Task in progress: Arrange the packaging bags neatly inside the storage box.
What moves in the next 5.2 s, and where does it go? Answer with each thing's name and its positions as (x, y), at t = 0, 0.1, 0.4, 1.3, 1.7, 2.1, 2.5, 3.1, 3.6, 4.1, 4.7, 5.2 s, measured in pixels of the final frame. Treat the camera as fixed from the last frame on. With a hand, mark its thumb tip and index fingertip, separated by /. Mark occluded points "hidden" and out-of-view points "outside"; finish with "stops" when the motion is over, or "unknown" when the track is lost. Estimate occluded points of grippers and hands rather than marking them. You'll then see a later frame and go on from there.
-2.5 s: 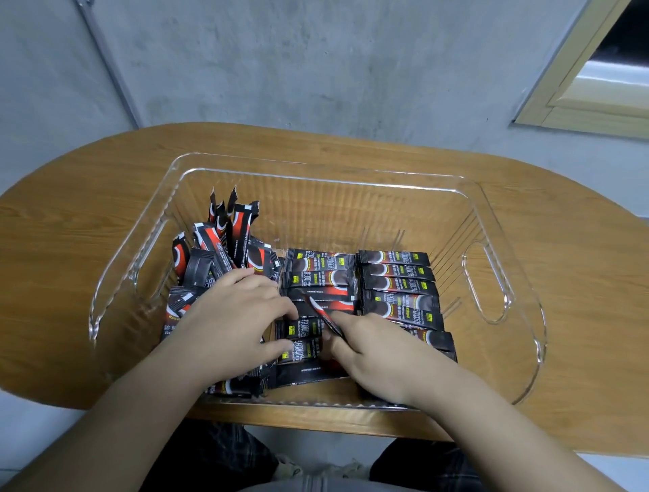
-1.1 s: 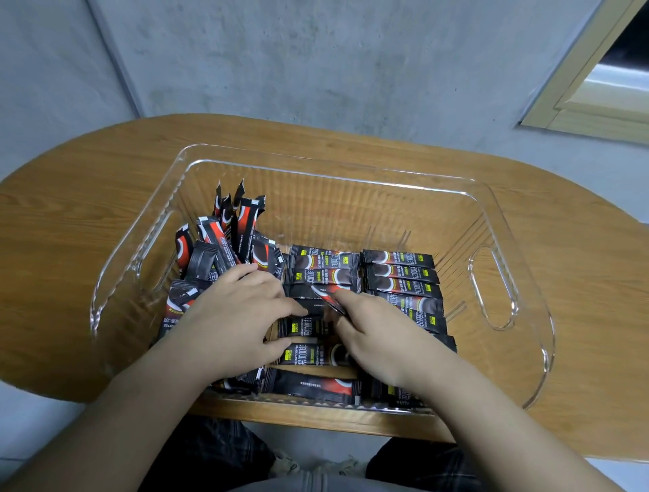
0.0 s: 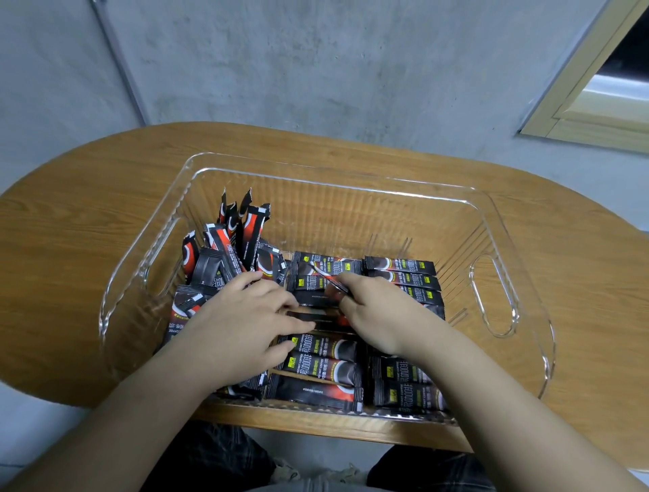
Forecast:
black and red coffee sachet: (329, 278) (328, 279) (325, 296) (315, 269) (311, 280) (318, 264) (320, 257) (313, 258) hidden hidden (316, 257) (316, 257)
black sachet with red end: (253, 234) (253, 234) (253, 234) (253, 234) (253, 234) (253, 234) (253, 234) (253, 234) (253, 234) (251, 235) (323, 268) (310, 272)
left hand: (293, 343)/(308, 334) (293, 340)/(305, 335) (293, 338)/(298, 334) (296, 337)/(294, 321) (292, 340)/(285, 320) (291, 340)/(284, 322) (292, 339)/(286, 326) (293, 337)/(289, 327) (294, 329)/(283, 334) (291, 325)/(275, 333) (285, 331)/(277, 339) (286, 317)/(275, 335)
right hand: (338, 289)/(334, 294) (339, 289)/(330, 288) (336, 300)/(329, 297) (334, 276)/(325, 266) (332, 289)/(327, 290) (341, 274)/(338, 276) (326, 257)/(341, 252) (339, 265)/(333, 254) (281, 243)/(281, 226) (257, 208)/(265, 218) (358, 258)/(356, 263) (325, 281)/(319, 276)

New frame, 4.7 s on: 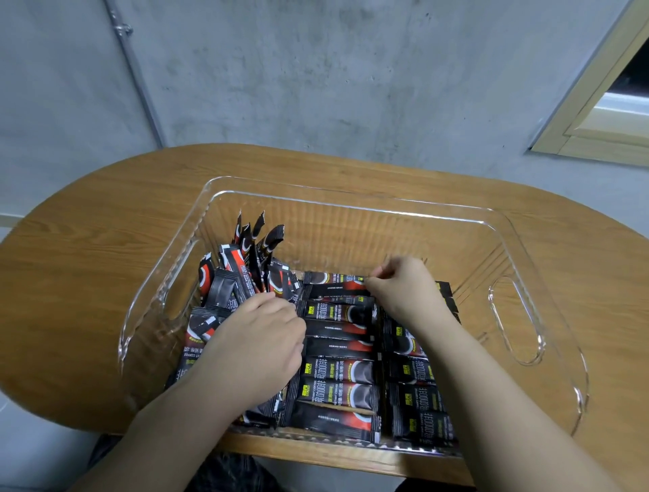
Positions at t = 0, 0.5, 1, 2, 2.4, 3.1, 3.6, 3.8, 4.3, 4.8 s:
black sachet with red end: (338, 290) (325, 294) (321, 286) (333, 293) stops
pair of black coffee sachets: (270, 246) (270, 246) (270, 246) (270, 246) (270, 246) (270, 246) (266, 249) (293, 241) (336, 316) (339, 312)
left hand: (299, 354)/(291, 363) (301, 340)/(290, 359) (297, 337)/(286, 356) (290, 347)/(284, 351) (292, 348)/(293, 352) (293, 346)/(292, 347) (289, 348)/(289, 347) (287, 357)/(290, 346) (287, 354)/(291, 349) (288, 360)/(307, 351)
right hand: (372, 279)/(370, 284) (339, 302)/(333, 297) (310, 286)/(304, 270) (368, 283)/(360, 286) (353, 294)/(357, 288) (311, 278)/(316, 262) (277, 251)/(272, 228) (310, 233)/(313, 227) (362, 294)/(362, 303) (365, 294)/(368, 313)

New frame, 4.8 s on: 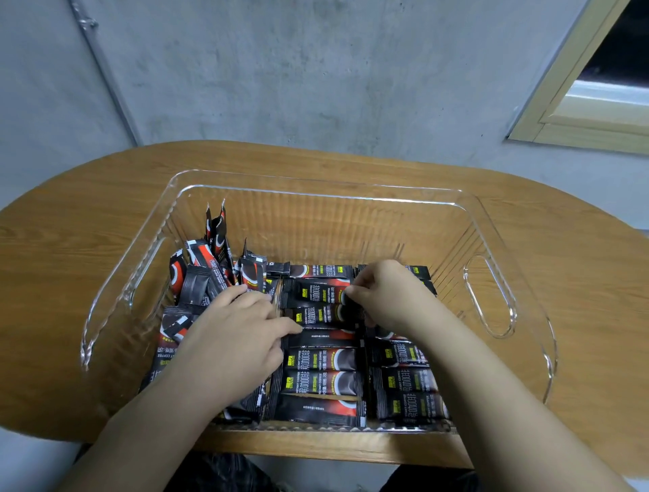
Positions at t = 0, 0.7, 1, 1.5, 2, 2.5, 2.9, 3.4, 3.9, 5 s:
pair of black coffee sachets: (320, 303) (322, 323) (323, 323) (324, 324) (318, 326) (318, 326) (319, 326) (315, 327) stops
black coffee sachet with yellow label: hidden hidden hidden hidden hidden hidden hidden hidden (242, 395) (313, 357)
left hand: (272, 355)/(291, 345) (282, 361)/(302, 334) (282, 375)/(302, 343) (286, 365)/(299, 325) (283, 359)/(273, 342) (284, 360)/(275, 343) (283, 366)/(276, 351) (280, 366)/(269, 369) (266, 304)/(272, 305) (279, 314)/(276, 312)
right hand: (346, 284)/(350, 303) (341, 308)/(355, 312) (354, 309)/(355, 310) (361, 315)/(338, 316) (356, 338)/(336, 314) (359, 333)/(347, 311) (355, 339)/(340, 325) (340, 346)/(331, 336) (250, 392)/(262, 385) (374, 327)/(355, 338)

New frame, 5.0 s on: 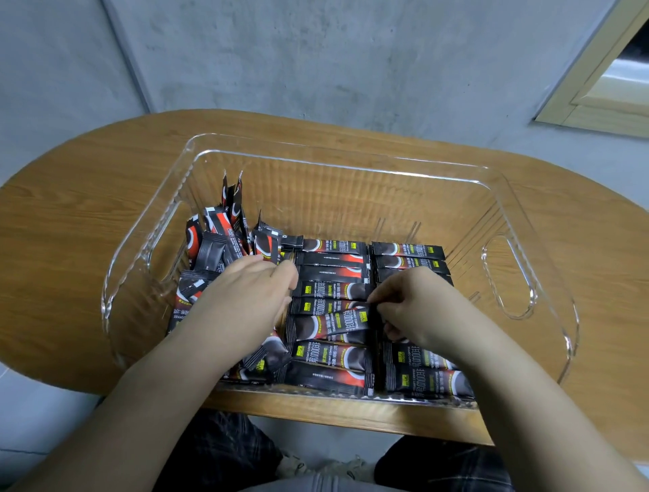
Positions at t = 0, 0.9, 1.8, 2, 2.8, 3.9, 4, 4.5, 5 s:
black coffee sachet with yellow label: (330, 324) (321, 354) stops
black coffee sachet with yellow label: (266, 352) (266, 352) (269, 347) (305, 328) (320, 374) (308, 376) (307, 374) stops
left hand: (292, 285)/(289, 282) (309, 326)/(292, 318) (270, 286)/(292, 274) (274, 283)/(290, 284) (316, 303)/(299, 288) (316, 302)/(299, 287) (316, 302)/(301, 285) (318, 316)/(298, 301) (315, 314)/(296, 306)
right hand: (387, 302)/(368, 312) (343, 351)/(332, 342) (276, 345)/(291, 356) (330, 317)/(337, 320) (334, 353)/(332, 355) (317, 379)/(311, 360) (320, 377)/(311, 358) (319, 382)/(313, 368) (312, 385)/(309, 359)

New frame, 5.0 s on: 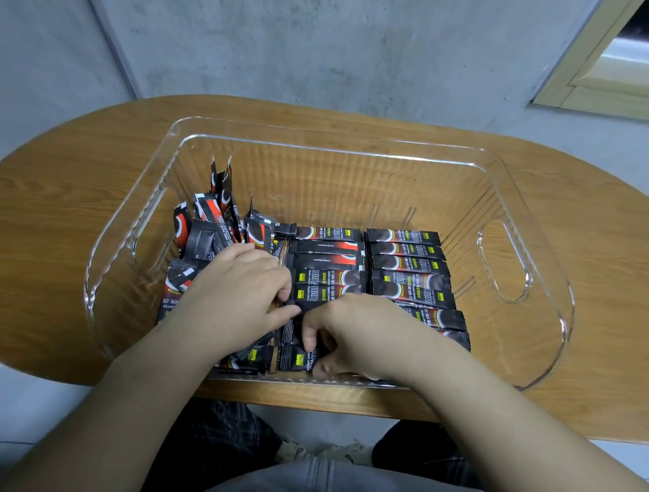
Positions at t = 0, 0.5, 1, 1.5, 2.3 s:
black coffee sachet with yellow label: (300, 358) (321, 364) (321, 364) (321, 364) (305, 366)
left hand: (309, 302)/(289, 294) (310, 305)/(282, 304) (311, 321)/(288, 305) (311, 320)/(287, 304) (317, 324)/(288, 304)
right hand: (307, 372)/(303, 347) (326, 335)/(314, 320) (327, 323)/(325, 314) (330, 333)/(320, 317) (317, 366)/(313, 346)

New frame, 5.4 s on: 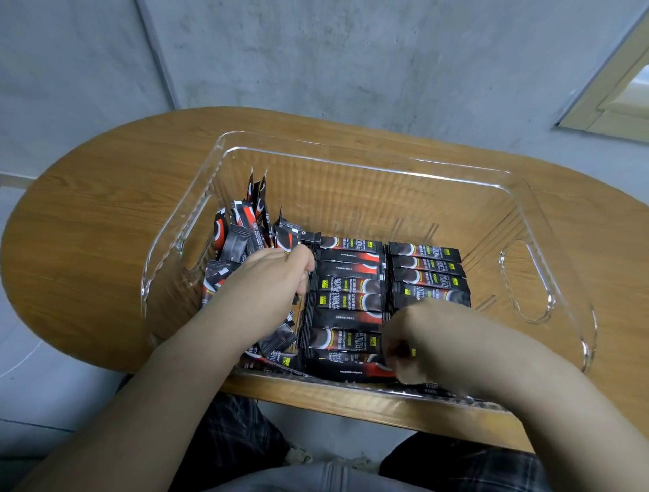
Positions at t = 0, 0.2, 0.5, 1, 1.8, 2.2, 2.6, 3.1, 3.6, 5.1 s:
black sachet with red end: hidden (351, 375) (331, 375) hidden hidden hidden hidden hidden hidden hidden
black and red coffee sachet: (272, 363) (272, 363) (272, 363) (271, 363) (329, 377) (343, 376) stops
black and red coffee sachet: hidden hidden hidden hidden hidden hidden hidden (292, 228) (292, 228) (337, 236)
left hand: (296, 273)/(306, 268) (301, 268)/(301, 278) (297, 269)/(303, 277) (287, 277)/(305, 268) (316, 281)/(314, 269) (323, 285)/(317, 276) (334, 326)/(319, 301) (313, 303)/(316, 300) (308, 292)/(303, 286) (287, 302)/(297, 290)

